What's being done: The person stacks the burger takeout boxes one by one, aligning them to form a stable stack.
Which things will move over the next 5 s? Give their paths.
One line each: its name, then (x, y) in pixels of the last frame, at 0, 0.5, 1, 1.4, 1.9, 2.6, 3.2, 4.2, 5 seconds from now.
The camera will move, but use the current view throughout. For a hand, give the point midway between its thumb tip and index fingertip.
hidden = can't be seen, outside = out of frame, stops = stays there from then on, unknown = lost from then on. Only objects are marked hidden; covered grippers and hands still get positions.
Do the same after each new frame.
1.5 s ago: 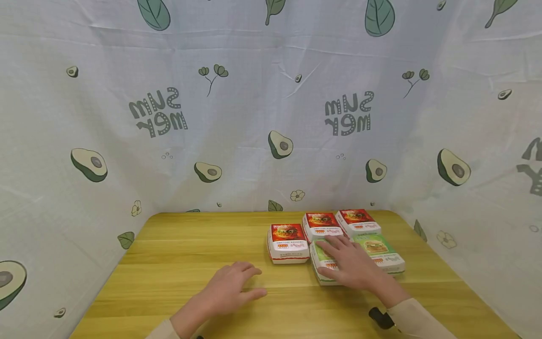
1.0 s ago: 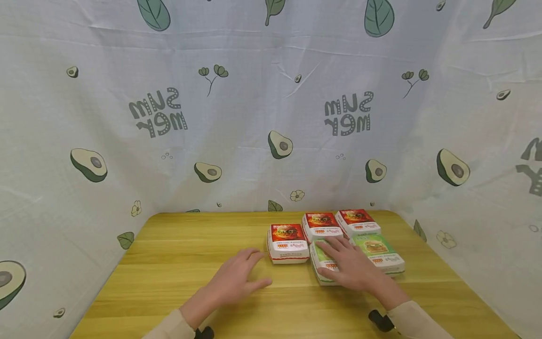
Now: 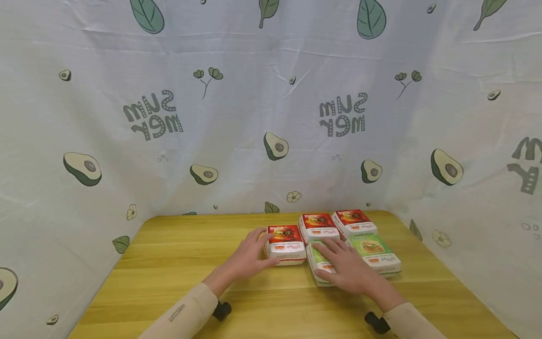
red and white burger box: (285, 245) (285, 245) (285, 245) (286, 245) (282, 245) (272, 250) (264, 253) (260, 255) (259, 255)
left hand: (287, 248) (287, 244) (292, 244) (293, 244) (289, 245) (279, 250) (269, 253) (265, 255) (265, 255)

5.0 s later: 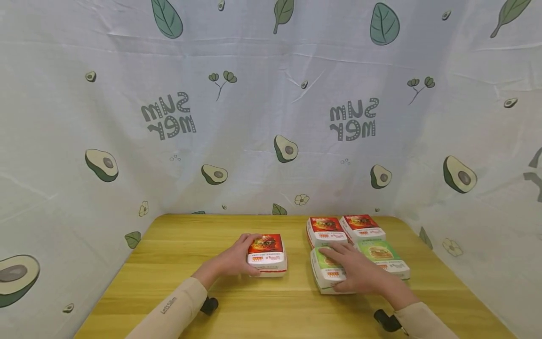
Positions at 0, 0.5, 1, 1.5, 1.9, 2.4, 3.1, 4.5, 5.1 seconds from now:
green and white burger box: (333, 268) (328, 269) (320, 262) (310, 251) (302, 246) (292, 241) (282, 239) (268, 239) (267, 239)
right hand: (336, 270) (330, 271) (324, 263) (315, 253) (307, 247) (296, 243) (287, 241) (274, 242) (276, 241)

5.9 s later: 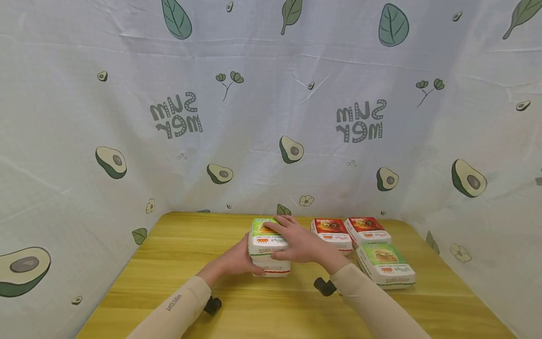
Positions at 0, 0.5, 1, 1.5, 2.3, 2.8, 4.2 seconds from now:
left hand: (274, 254) (276, 253) (276, 248) (269, 240) stops
right hand: (276, 242) (277, 243) (277, 243) (277, 243) (277, 243) (276, 243) (297, 243)

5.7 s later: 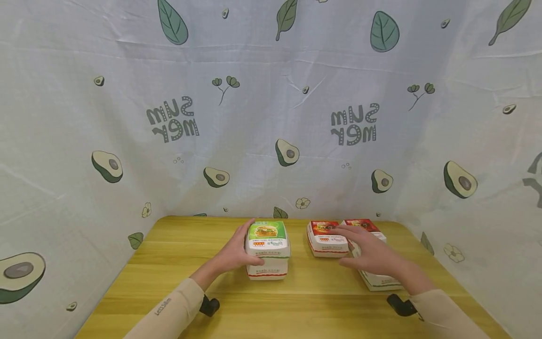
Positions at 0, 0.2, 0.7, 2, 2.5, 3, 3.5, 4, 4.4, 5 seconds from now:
right hand: (344, 249) (351, 250) (360, 252) (378, 261) (379, 263) (380, 265) (382, 269) stops

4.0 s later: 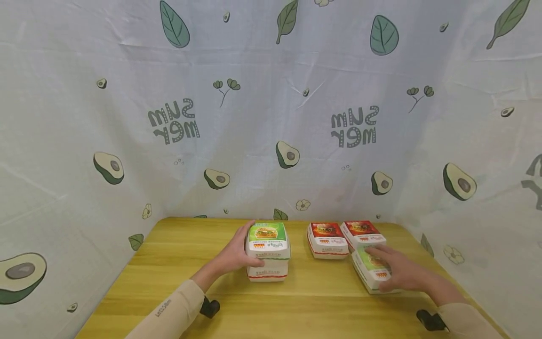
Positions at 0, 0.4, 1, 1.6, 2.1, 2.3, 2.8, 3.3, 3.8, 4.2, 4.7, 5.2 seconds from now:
green and white burger box: (377, 268) (376, 269) (376, 269) (373, 266) (368, 262) (364, 259) (357, 253) (348, 245) (336, 241) (327, 239) (315, 235) (305, 230)
right hand: (382, 272) (385, 274) (384, 273) (383, 270) (378, 266) (374, 263) (366, 255) (358, 248) (348, 243) (337, 242) (325, 237) (314, 233)

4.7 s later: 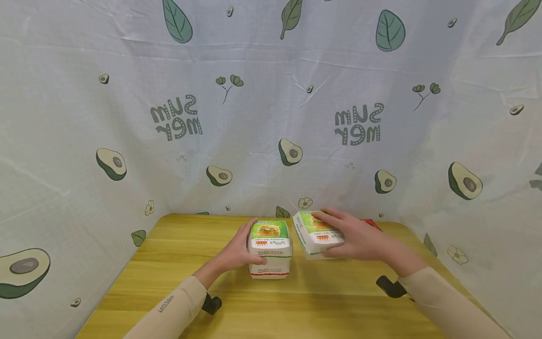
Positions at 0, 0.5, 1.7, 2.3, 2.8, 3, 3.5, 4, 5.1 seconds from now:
green and white burger box: (318, 234) (308, 229) (288, 222) (281, 222) (278, 223) (277, 223) (272, 223) (271, 223) hidden
right hand: (327, 236) (317, 231) (294, 224) (286, 224) (283, 224) (284, 225) (285, 228) (284, 229) unknown

